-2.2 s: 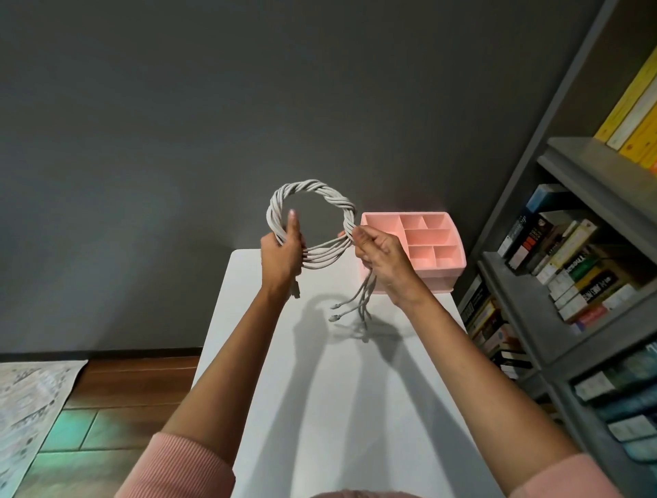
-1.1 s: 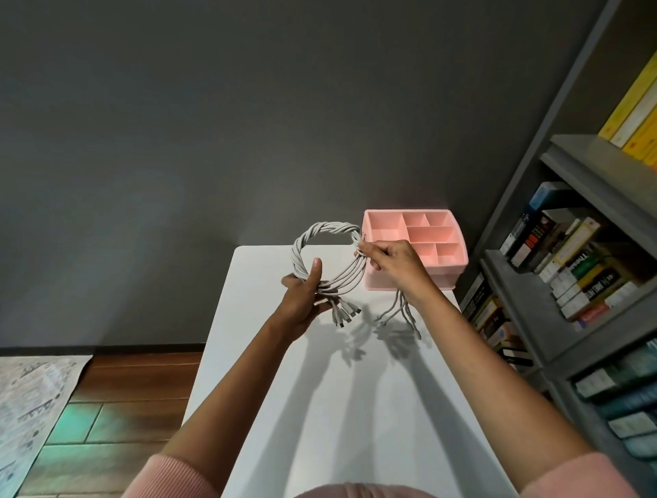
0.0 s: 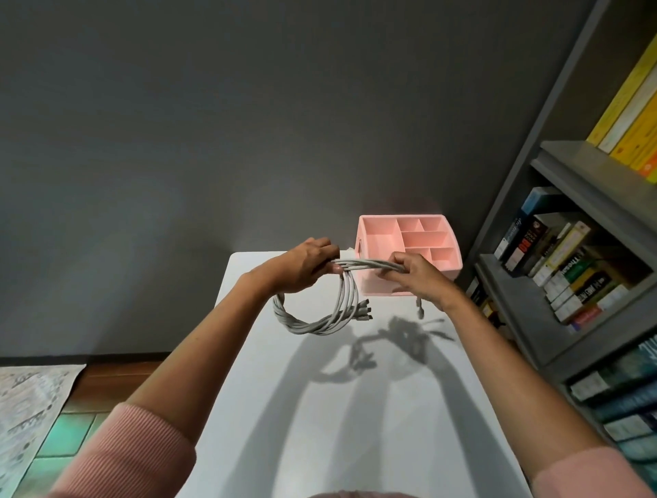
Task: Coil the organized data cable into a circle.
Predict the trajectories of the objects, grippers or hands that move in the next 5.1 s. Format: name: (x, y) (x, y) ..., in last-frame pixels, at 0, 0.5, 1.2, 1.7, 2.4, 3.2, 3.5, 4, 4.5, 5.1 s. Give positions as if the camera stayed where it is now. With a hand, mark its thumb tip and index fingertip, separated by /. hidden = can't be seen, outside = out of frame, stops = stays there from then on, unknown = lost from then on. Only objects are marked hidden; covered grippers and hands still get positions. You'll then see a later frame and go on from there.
bundle of light grey data cables: (324, 295) (341, 298) (345, 284) (337, 282) (327, 276) (305, 288) (297, 288) (318, 297) (322, 304) (323, 289)
left hand: (339, 264)/(328, 265) (355, 273)/(343, 277) (362, 249)/(346, 253) (349, 247)/(335, 252) (339, 250)/(328, 252) (284, 277)/(288, 278) (275, 279)/(272, 281) (309, 272)/(299, 275) (320, 275)/(315, 279) (342, 263)/(325, 251)
right hand: (373, 273)/(386, 279) (411, 215)/(404, 230) (349, 254)/(350, 258) (351, 272)/(341, 264) (343, 282)/(338, 272) (353, 244)/(347, 254) (365, 267)/(362, 280) (333, 281)/(339, 263) (335, 284)/(331, 277) (342, 269)/(335, 274)

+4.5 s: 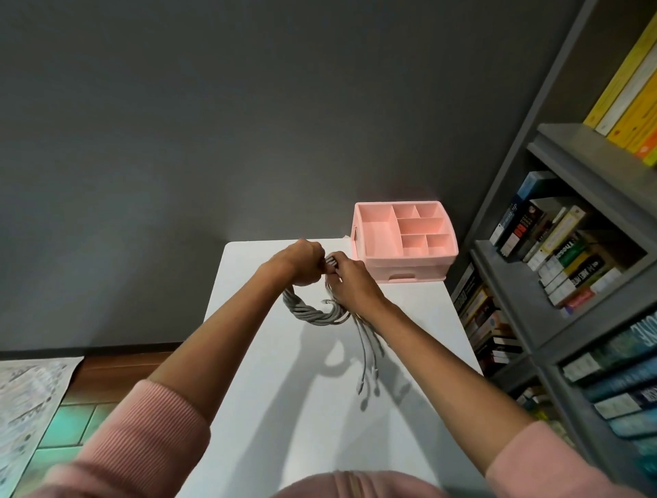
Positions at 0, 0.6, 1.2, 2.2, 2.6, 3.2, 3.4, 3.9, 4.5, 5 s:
bundle of light grey data cables: (318, 292) (319, 277) (311, 281) (325, 235) (329, 228) (327, 231) (318, 225) (303, 229) (311, 228) (300, 223)
left hand: (316, 263)/(312, 267) (338, 250)/(320, 239) (340, 248)/(329, 251) (319, 229)/(333, 248) (308, 204)/(324, 245) (354, 253)/(351, 248) (340, 243)/(334, 238) (313, 236)/(311, 238) (328, 242)/(325, 231) (319, 240)/(320, 227)
right hand: (331, 271)/(327, 264) (338, 257)/(331, 262) (331, 265)/(329, 247) (348, 231)/(343, 232) (350, 231)/(343, 234) (348, 227)/(339, 226) (341, 245)/(352, 234) (326, 253)/(328, 252) (341, 250)/(341, 250) (325, 268)/(329, 283)

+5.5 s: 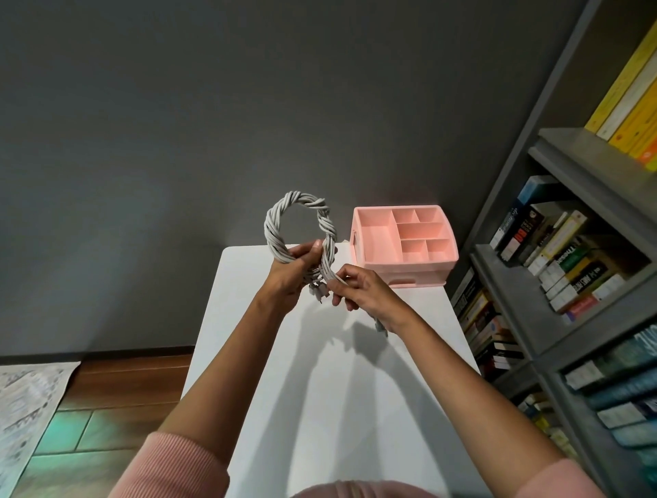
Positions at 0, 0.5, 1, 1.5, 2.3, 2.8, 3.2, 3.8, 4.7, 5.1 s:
bundle of light grey data cables: (302, 237) (305, 239) (330, 272) (347, 277) (337, 270) (333, 276) (329, 284) (331, 285) (336, 305) (332, 302)
left hand: (323, 247)/(330, 247) (321, 242)/(337, 254) (335, 302)/(339, 310) (351, 309)/(354, 311) (338, 281)/(329, 290) (340, 290)/(320, 294) (340, 294)/(325, 298) (337, 292)/(323, 277) (315, 298)/(313, 292) (314, 291)/(310, 280)
right hand: (328, 281)/(330, 288) (339, 290)/(335, 301) (341, 309)/(338, 299) (355, 311)/(341, 279) (361, 247)/(369, 247) (341, 275)/(331, 261) (335, 271)/(333, 270) (333, 267)/(335, 268) (332, 289)/(339, 297) (332, 291)/(329, 292)

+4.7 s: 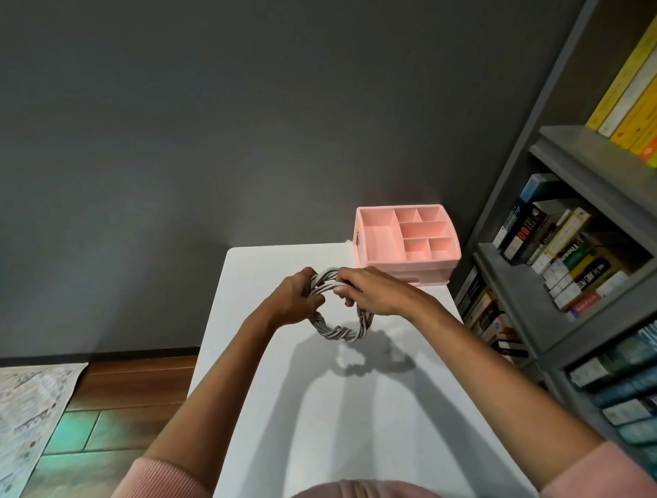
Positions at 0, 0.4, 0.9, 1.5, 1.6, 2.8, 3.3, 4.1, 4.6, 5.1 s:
bundle of light grey data cables: (339, 303) (335, 300) (345, 300) (357, 323) (361, 322) (340, 249) (347, 253) (341, 259) (340, 260) (347, 259)
left hand: (318, 296)/(316, 290) (317, 289)/(313, 279) (327, 284)/(322, 283) (351, 287)/(349, 303) (351, 279)/(354, 298) (298, 235)/(321, 245) (323, 266)/(337, 259) (330, 260)/(351, 259) (322, 252)/(330, 254) (334, 254)/(339, 252)
right hand: (335, 287)/(342, 294) (335, 289)/(332, 290) (337, 266)/(334, 279) (336, 270)/(338, 269) (342, 268)/(342, 270) (361, 207)/(357, 224) (347, 199)/(357, 226) (320, 208)/(340, 229) (323, 211)/(346, 223) (336, 199)/(348, 222)

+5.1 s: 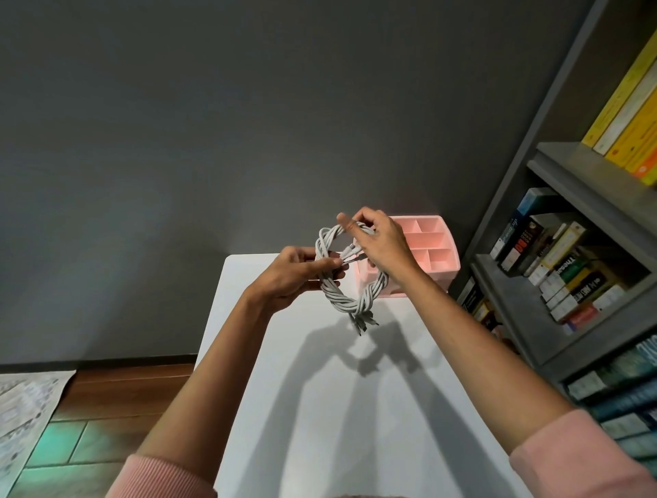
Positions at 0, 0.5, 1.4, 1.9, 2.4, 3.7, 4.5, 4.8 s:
bundle of light grey data cables: (351, 270) (358, 277) (335, 257) (328, 251) (324, 262) (338, 275) stops
left hand: (338, 265)/(343, 264) (346, 276)/(350, 274) (331, 225)/(329, 237) (322, 241)/(317, 255) (294, 242)/(296, 265) (313, 256)/(312, 269) (317, 253)/(316, 262) (330, 259)/(325, 266)
right hand: (341, 210)/(352, 233) (350, 214)/(374, 244) (340, 210)/(344, 222) (328, 249)/(340, 255) (334, 238)/(335, 255) (358, 238)/(361, 268) (364, 233)/(360, 265) (376, 228)/(373, 273)

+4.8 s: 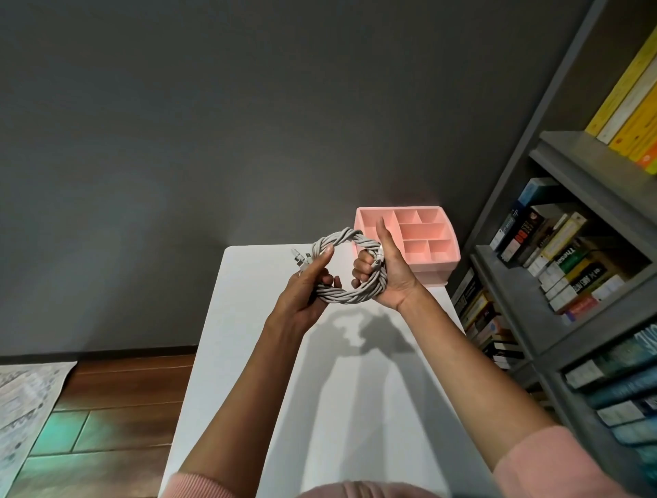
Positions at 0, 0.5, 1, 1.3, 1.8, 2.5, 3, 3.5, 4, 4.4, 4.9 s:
bundle of light grey data cables: (344, 266) (334, 257) (335, 262) (334, 259) (333, 262) (332, 264) (325, 256) (327, 260) (328, 256) (327, 262) (318, 272)
left hand: (331, 249)/(325, 256) (321, 244)/(318, 248) (320, 244)/(318, 251) (316, 239)/(317, 247) (314, 242)/(314, 246) (313, 245)/(313, 250) (311, 242)/(304, 253) (319, 246)/(306, 272) (270, 238)/(314, 251) (267, 243)/(317, 255) (275, 262)/(293, 277)
right hand: (377, 218)/(374, 263) (361, 223)/(349, 241) (355, 230)/(345, 246) (350, 231)/(343, 238) (352, 233)/(347, 244) (348, 230)/(345, 248) (327, 255)/(342, 243) (325, 262)/(354, 264) (328, 245)/(335, 240) (331, 237)/(348, 246) (364, 235)/(333, 255)

